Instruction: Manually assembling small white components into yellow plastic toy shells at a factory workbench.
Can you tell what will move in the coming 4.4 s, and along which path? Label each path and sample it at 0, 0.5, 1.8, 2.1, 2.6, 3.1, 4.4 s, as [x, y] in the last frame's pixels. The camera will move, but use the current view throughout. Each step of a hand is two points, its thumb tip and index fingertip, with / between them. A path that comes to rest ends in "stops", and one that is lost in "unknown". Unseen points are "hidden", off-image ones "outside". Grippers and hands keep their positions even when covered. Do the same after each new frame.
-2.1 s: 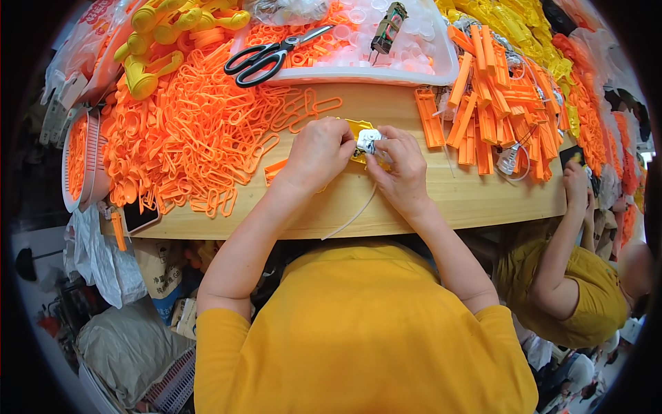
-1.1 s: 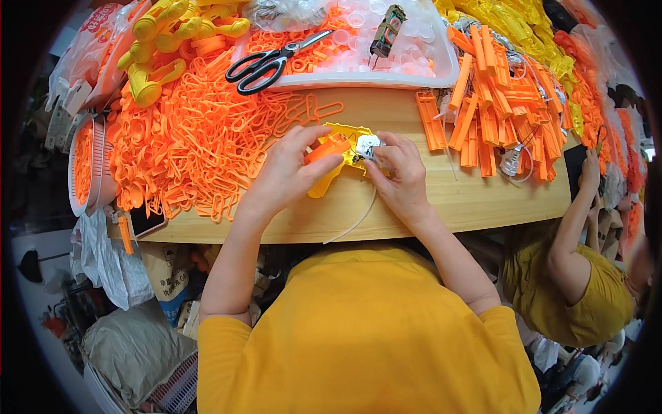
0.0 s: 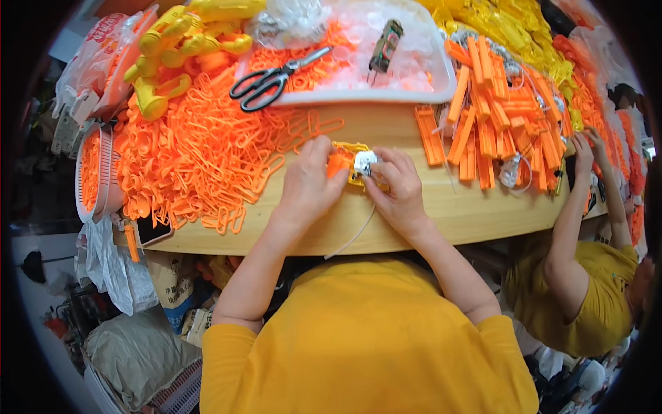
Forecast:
yellow toy shell half: [350, 153] [337, 158] [341, 154] [340, 153] [338, 154] [339, 162] [349, 165]
white motor mechanism with tube: [364, 162] [362, 162] [363, 158] [363, 158] [362, 160] [360, 162] [373, 149]
orange battery compartment: [337, 162] [327, 179] [327, 179] [327, 179] [327, 179] [327, 179] [348, 191]
dark green battery pack: [386, 46] [386, 46] [386, 46] [386, 46] [386, 46] [386, 46] [321, 103]
left hand: [342, 170]/[330, 152] [331, 71]/[327, 69] [343, 184]/[333, 179] [351, 194]/[345, 190] [357, 194]/[352, 191] [390, 75]/[367, 59] [354, 110]/[326, 113]
right hand: [368, 178]/[376, 166] [367, 177]/[373, 164] [367, 175]/[374, 161] [367, 174]/[374, 161] [367, 175]/[373, 162] [367, 178]/[370, 163] [363, 194]/[373, 188]

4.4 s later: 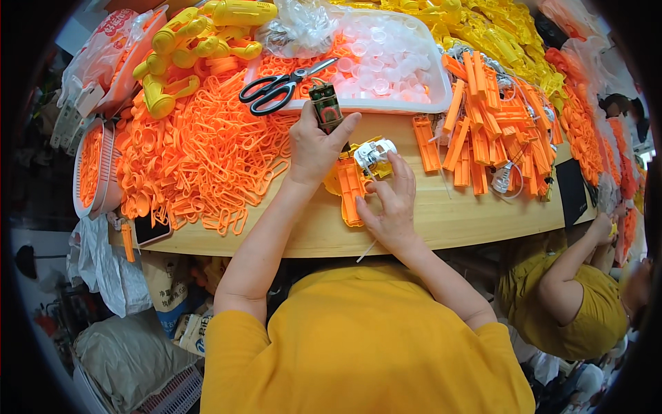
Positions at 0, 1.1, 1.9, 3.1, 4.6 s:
yellow toy shell half: [350, 170] [347, 168] [338, 145] stops
white motor mechanism with tube: [372, 154] [373, 155] [365, 141] stops
orange battery compartment: [351, 191] [351, 187] [334, 146] stops
orange ring trigger: hidden [369, 191] [350, 168] stops
dark green battery pack: [327, 108] [386, 37] [381, 56] stops
black-handled scissors: [282, 86] [282, 86] [280, 94] [333, 256] [279, 84]
left hand: [357, 116]/[329, 119] [399, 58]/[369, 52] [274, 102]/[263, 89] [328, 285]/[333, 262] [325, 199]/[313, 192]
right hand: [362, 198]/[373, 192] [363, 200]/[373, 195] [358, 189]/[371, 181] [370, 230]/[377, 227] [420, 96]/[423, 96]

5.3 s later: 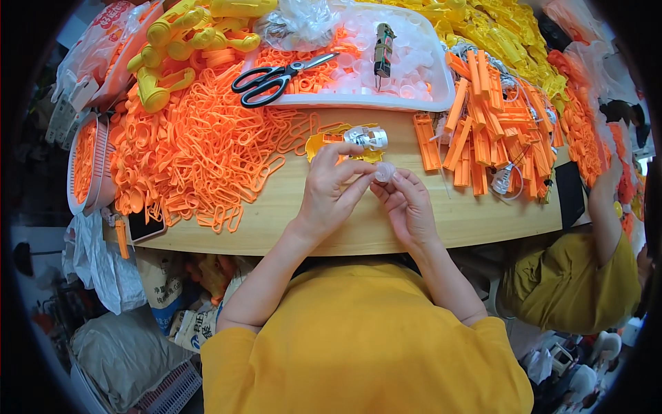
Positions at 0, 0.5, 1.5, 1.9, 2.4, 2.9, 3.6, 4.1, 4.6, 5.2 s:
yellow toy shell half: [336, 141] [336, 141] [336, 141] [336, 141] [336, 141] [336, 141] [336, 141] [356, 157] [359, 159] [370, 162]
translucent round cap: [384, 173] [380, 169] [377, 170] [378, 167] [359, 182] [363, 182] [347, 159] [330, 153] [341, 151] [366, 154]
left hand: [368, 173]/[370, 161] [364, 177]/[361, 173] [366, 177]/[365, 172] [366, 179]/[364, 169] [360, 191]/[360, 165] [365, 195]/[369, 170] [350, 169]/[350, 144] [335, 161]/[334, 138] [340, 151]/[344, 139] [359, 164]/[369, 153]
right hand: [399, 173]/[390, 170] [390, 178]/[386, 170] [382, 180]/[382, 172] [381, 180]/[383, 174] [367, 182]/[366, 177] [369, 184]/[369, 186] [395, 149]/[384, 119] [385, 160]/[354, 138] [387, 160]/[357, 143] [379, 161]/[356, 136]

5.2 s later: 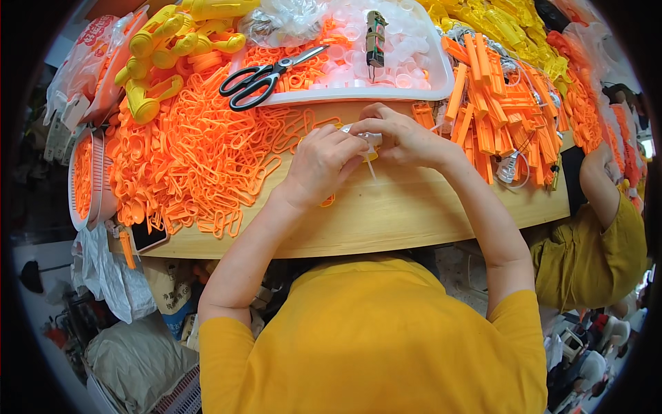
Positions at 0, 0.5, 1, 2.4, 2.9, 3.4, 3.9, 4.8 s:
yellow toy shell half: [368, 155] [310, 140] [320, 150] hidden [341, 156] [345, 176] [347, 175] [359, 170]
white motor mechanism with tube: [364, 136] [366, 132] [350, 150] hidden [364, 151] [382, 153] hidden hidden
orange battery compartment: [327, 200] [327, 200] [327, 200] [327, 200] [327, 200] [325, 206] [327, 205] [339, 221]
orange ring trigger: [342, 175] [342, 175] [342, 175] [342, 175] [342, 175] [348, 187] [349, 187] hidden
translucent round cap: [364, 148] [367, 147] hidden hidden [371, 171] hidden hidden hidden
yellow toy shell half: hidden hidden hidden [313, 124] [305, 150] [347, 157] [350, 159] [359, 191]
left hand: [357, 159]/[366, 147] [360, 156]/[369, 147] [355, 185]/[356, 167] [298, 114]/[323, 103] [316, 144]/[296, 120] [345, 173]/[338, 131] [349, 177]/[344, 136] [331, 174]/[319, 142]
right hand: [378, 154]/[352, 129] [379, 152]/[353, 126] [376, 174]/[351, 151] [339, 169]/[341, 158] [384, 184]/[389, 163] [394, 165]/[392, 154] [391, 164]/[386, 156] [372, 199]/[394, 153]

